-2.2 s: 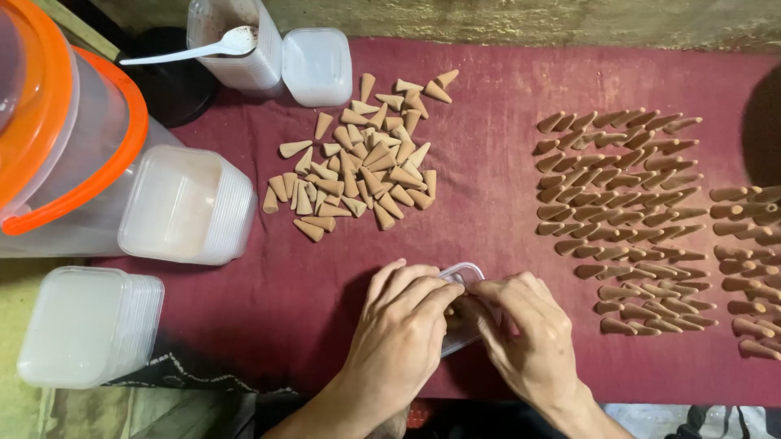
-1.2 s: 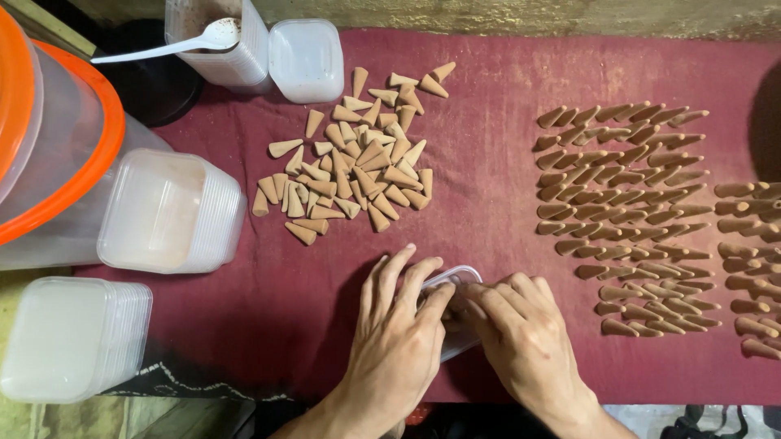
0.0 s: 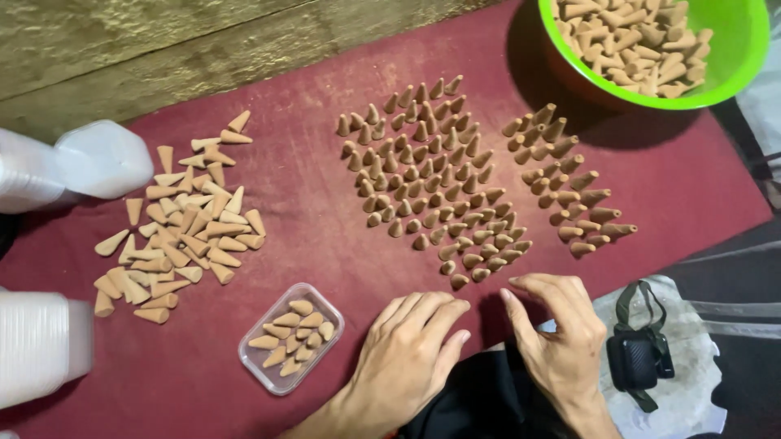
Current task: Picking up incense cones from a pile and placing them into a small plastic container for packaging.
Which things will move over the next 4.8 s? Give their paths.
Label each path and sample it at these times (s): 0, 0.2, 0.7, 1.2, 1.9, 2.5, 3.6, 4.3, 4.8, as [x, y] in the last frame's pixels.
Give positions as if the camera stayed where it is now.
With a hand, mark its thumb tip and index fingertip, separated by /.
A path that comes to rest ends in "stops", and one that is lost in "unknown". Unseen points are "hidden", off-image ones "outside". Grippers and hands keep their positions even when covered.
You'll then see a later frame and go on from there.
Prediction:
small clear plastic container: [292, 339] [292, 339] [292, 339] [292, 339] [292, 339] [292, 339] [310, 334] stops
brown incense cone: [581, 249] [581, 249] [581, 249] [592, 253] [488, 279] [306, 333] hidden hidden hidden
left hand: [466, 333]/[469, 304] [512, 330]/[518, 304] [573, 277]/[569, 271] [579, 260]/[586, 247] [481, 288]/[482, 275] [294, 340]/[291, 340] [343, 372]/[320, 327] [323, 359]/[314, 336] [297, 358]/[310, 349]
right hand: [504, 291]/[514, 285] [541, 287]/[551, 281] [602, 262]/[611, 260] [590, 263]/[596, 253] [486, 285]/[488, 271] [321, 335]/[314, 321] [333, 347]/[326, 332] [352, 350]/[332, 332] [337, 356]/[319, 326]

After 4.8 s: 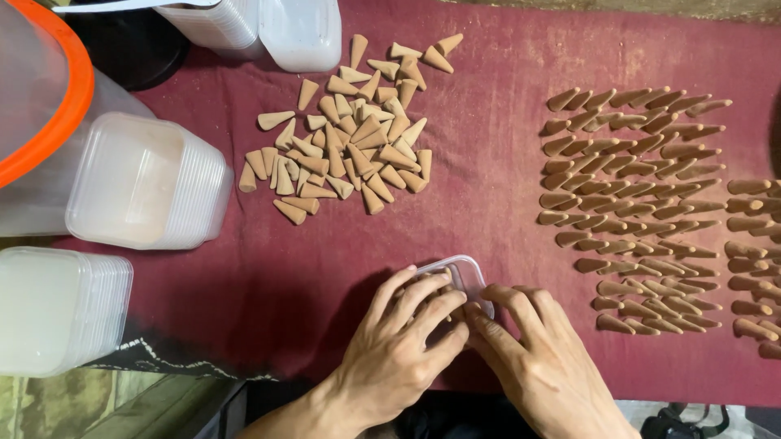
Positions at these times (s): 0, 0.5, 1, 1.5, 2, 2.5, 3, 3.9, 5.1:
left hand: [455, 329]/[464, 324] [464, 330]/[461, 319] [466, 331]/[459, 299] [457, 333]/[455, 303] [448, 330]/[451, 310] [458, 335]/[443, 294] [454, 336]/[440, 294] [446, 336]/[440, 292] [506, 374]/[479, 300]
right hand: [473, 338]/[470, 301] [478, 344]/[468, 309] [469, 340]/[474, 302] [463, 300]/[461, 272] [466, 304]/[470, 279] [460, 294]/[458, 259] [461, 293]/[464, 267] [464, 284]/[463, 256] [494, 307]/[501, 286]

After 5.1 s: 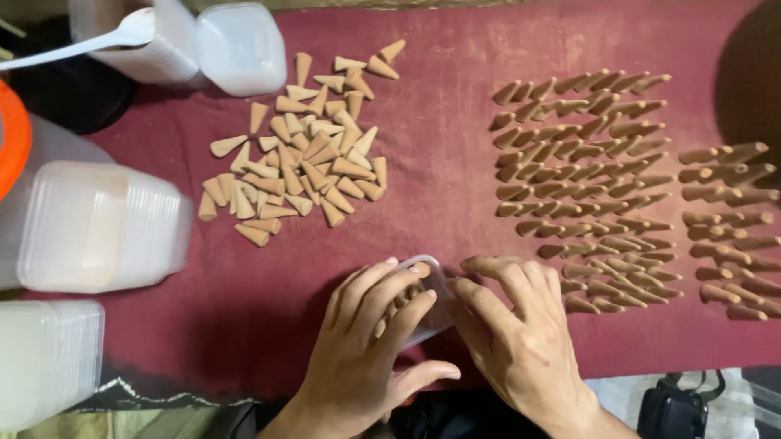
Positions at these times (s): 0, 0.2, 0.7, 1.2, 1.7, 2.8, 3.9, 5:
brown incense cone: [719, 295] [719, 295] [719, 295] [732, 301] [755, 323] [465, 304] [423, 271] [424, 271]
left hand: [469, 366]/[431, 298] [544, 361]/[530, 306] [716, 380]/[721, 359] [723, 300]/[726, 295] [768, 335]/[728, 317] [464, 339]/[458, 300] [433, 348]/[423, 277] [429, 347]/[425, 279]
right hand: [451, 303]/[455, 281] [531, 331]/[540, 307] [766, 336]/outside [726, 309]/[746, 298] [753, 331]/[771, 325] [478, 313]/[485, 299] [434, 295]/[433, 281] [435, 296]/[437, 276]

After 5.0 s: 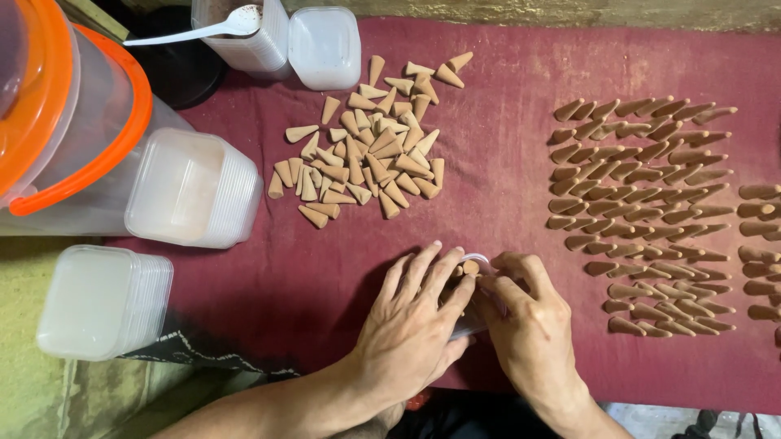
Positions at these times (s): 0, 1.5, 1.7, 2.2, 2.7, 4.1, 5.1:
small clear plastic container: [454, 296] [434, 295] [434, 295] [434, 295] [434, 295] [450, 298] [450, 298]
brown incense cone: outside outside outside outside outside [493, 314] [474, 287]
left hand: [467, 341]/[472, 273] [592, 380]/[596, 304] [726, 414]/[732, 346] [775, 395]/outside [763, 395]/outside [464, 355]/[478, 304] [430, 334]/[469, 290]
right hand: [478, 292]/[482, 273] [604, 319]/[615, 315] [718, 342]/[736, 350] outside outside [491, 327]/[506, 311] [482, 309]/[482, 293]

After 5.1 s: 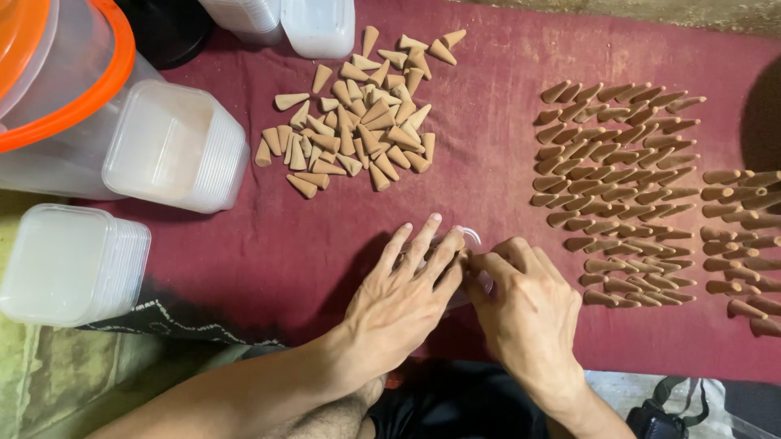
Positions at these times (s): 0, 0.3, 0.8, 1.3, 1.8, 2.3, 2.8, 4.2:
small clear plastic container: [439, 268] [439, 268] [438, 268] [439, 268] [441, 269] [444, 268] [442, 266] [639, 353]
tan incense cone: [599, 298] [599, 298] [599, 298] [599, 298] [599, 298] hidden hidden [617, 302]
left hand: [420, 302]/[460, 258] [430, 291]/[462, 253] [428, 303]/[461, 263] [431, 298]/[458, 268] [434, 297]/[465, 257] [458, 329]/[471, 262] [471, 310]/[471, 264] [673, 389]/[689, 361]
right hand: [472, 276]/[473, 261] [471, 277]/[472, 269] [477, 274]/[477, 272] [469, 268]/[477, 275] [481, 281]/[471, 268] [509, 288]/[516, 281] [589, 305]/[600, 307] [772, 340]/outside

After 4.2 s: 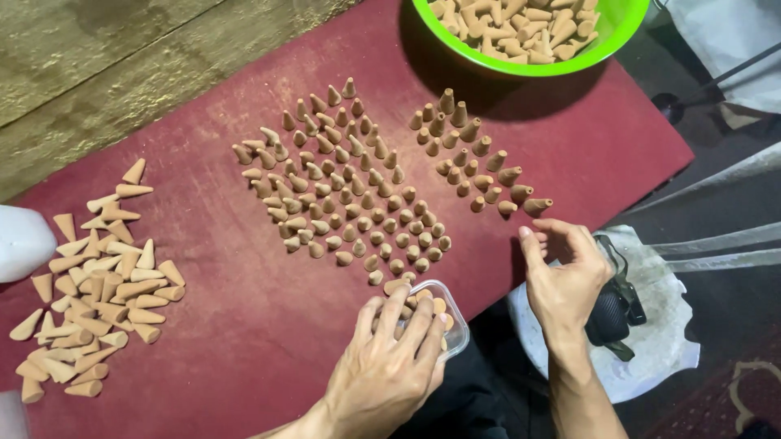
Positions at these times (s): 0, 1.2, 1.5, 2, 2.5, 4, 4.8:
small clear plastic container: [423, 323] [406, 331] [347, 347] [295, 369] [288, 375] [290, 369] [288, 368]
brown incense cone: [506, 209] [506, 243] [433, 342] [334, 369] hidden hidden hidden
left hand: [442, 347]/[441, 314] [426, 354]/[424, 319] [371, 367]/[365, 335] [314, 384]/[312, 353] [296, 385]/[308, 354] [297, 389]/[308, 356] [288, 383]/[305, 352]
right hand: [527, 228]/[535, 225] [502, 250]/[510, 239] [426, 352]/[425, 338] [342, 399]/[329, 372] [324, 397]/[313, 380] [365, 400]/[338, 386] [376, 386]/[339, 372]

